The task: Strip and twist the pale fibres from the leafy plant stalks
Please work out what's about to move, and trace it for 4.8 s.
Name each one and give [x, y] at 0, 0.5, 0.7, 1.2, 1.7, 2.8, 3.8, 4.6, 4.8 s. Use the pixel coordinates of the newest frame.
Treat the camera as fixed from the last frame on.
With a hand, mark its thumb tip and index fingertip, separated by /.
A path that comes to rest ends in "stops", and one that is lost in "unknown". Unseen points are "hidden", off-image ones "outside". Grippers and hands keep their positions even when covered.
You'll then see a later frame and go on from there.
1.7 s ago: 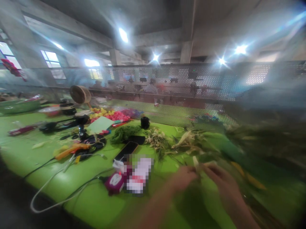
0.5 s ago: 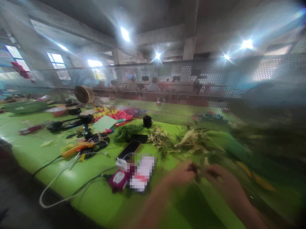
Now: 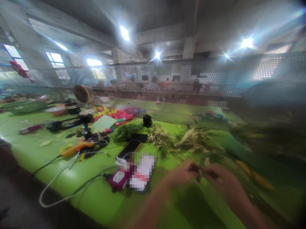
leafy stalk with pale strips: [201, 170] [200, 169] [200, 167] [202, 166] [199, 163] [203, 163] [203, 165] [208, 173] [206, 173]
left hand: [200, 176]/[200, 172] [200, 176]/[199, 174] [199, 173]/[198, 172] [201, 169]/[199, 170] [199, 165]/[198, 167] [199, 168]/[200, 165] [196, 167]/[201, 172] [208, 178]/[210, 184] [206, 179]/[205, 185]
right hand: [205, 175]/[205, 178] [205, 175]/[201, 176] [206, 173]/[201, 168] [209, 168]/[209, 165] [209, 168]/[209, 165] [204, 167]/[202, 169] [208, 167]/[205, 161] [216, 166]/[217, 171] [213, 166]/[211, 166]

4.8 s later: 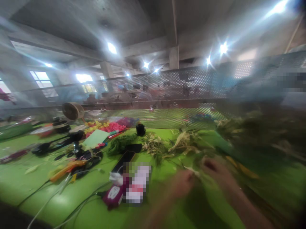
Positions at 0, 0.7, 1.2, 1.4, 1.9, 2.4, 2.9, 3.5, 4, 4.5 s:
leafy stalk with pale strips: [197, 174] [201, 176] [194, 167] [194, 168] [194, 165] [196, 169] [199, 172] [196, 173] [203, 174] [196, 170]
left hand: [197, 179]/[197, 185] [204, 187]/[206, 192] [194, 173]/[198, 174] [195, 174]/[199, 179] [194, 169]/[196, 170] unknown
right hand: [201, 165]/[201, 166] [201, 164]/[204, 170] [196, 170]/[196, 166] [197, 170]/[196, 169] [199, 165]/[198, 165] [200, 167]/[200, 169] [200, 166]/[203, 171] [196, 171]/[195, 171] [200, 166]/[202, 170] [202, 163]/[204, 155]

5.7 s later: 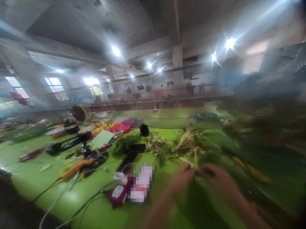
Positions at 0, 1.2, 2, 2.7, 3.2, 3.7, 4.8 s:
leafy stalk with pale strips: [196, 167] [200, 172] [201, 174] [202, 170] [197, 168] stops
left hand: [195, 170]/[198, 169] [202, 175]/[206, 170] [206, 187]/[211, 188] [203, 175]/[204, 177] [198, 171]/[196, 169] [195, 172]/[199, 175] [198, 178]/[203, 178]
right hand: [200, 172]/[201, 177] [202, 168]/[204, 172] [203, 169]/[203, 170] [203, 167]/[204, 172] [201, 171]/[199, 168] [201, 172]/[200, 172] [201, 174]/[201, 174]

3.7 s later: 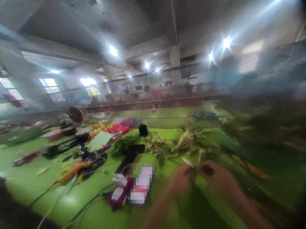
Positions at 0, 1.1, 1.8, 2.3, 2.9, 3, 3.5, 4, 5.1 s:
leafy stalk with pale strips: [197, 169] [197, 168] [198, 167] [199, 167] [198, 167] [199, 168] [203, 170] [205, 171] [199, 166]
left hand: [195, 172]/[199, 175] [198, 178]/[204, 177] unknown
right hand: [201, 172]/[200, 171] [202, 174]/[201, 174] [201, 173]/[199, 170] [202, 172]/[200, 171] [200, 168]/[200, 170] [201, 168]/[202, 171] [206, 167]/[206, 170] [203, 168]/[205, 171] [201, 171]/[202, 169]

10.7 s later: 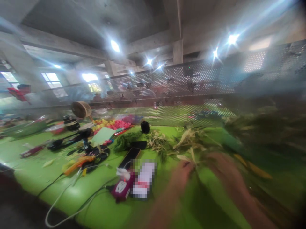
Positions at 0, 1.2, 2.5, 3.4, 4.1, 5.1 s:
leafy stalk with pale strips: [194, 163] [195, 162] [196, 165] [192, 162] [200, 165] [198, 164]
left hand: [195, 162]/[196, 166] [196, 163]/[194, 162] [198, 166]/[197, 166] [194, 163]/[191, 163] [204, 171]/[200, 165] [199, 164]/[198, 165]
right hand: [208, 164]/[207, 160] [198, 169]/[194, 167] [205, 165]/[205, 169] [198, 178]/[190, 176] [205, 165]/[206, 169] [201, 165]/[202, 170]

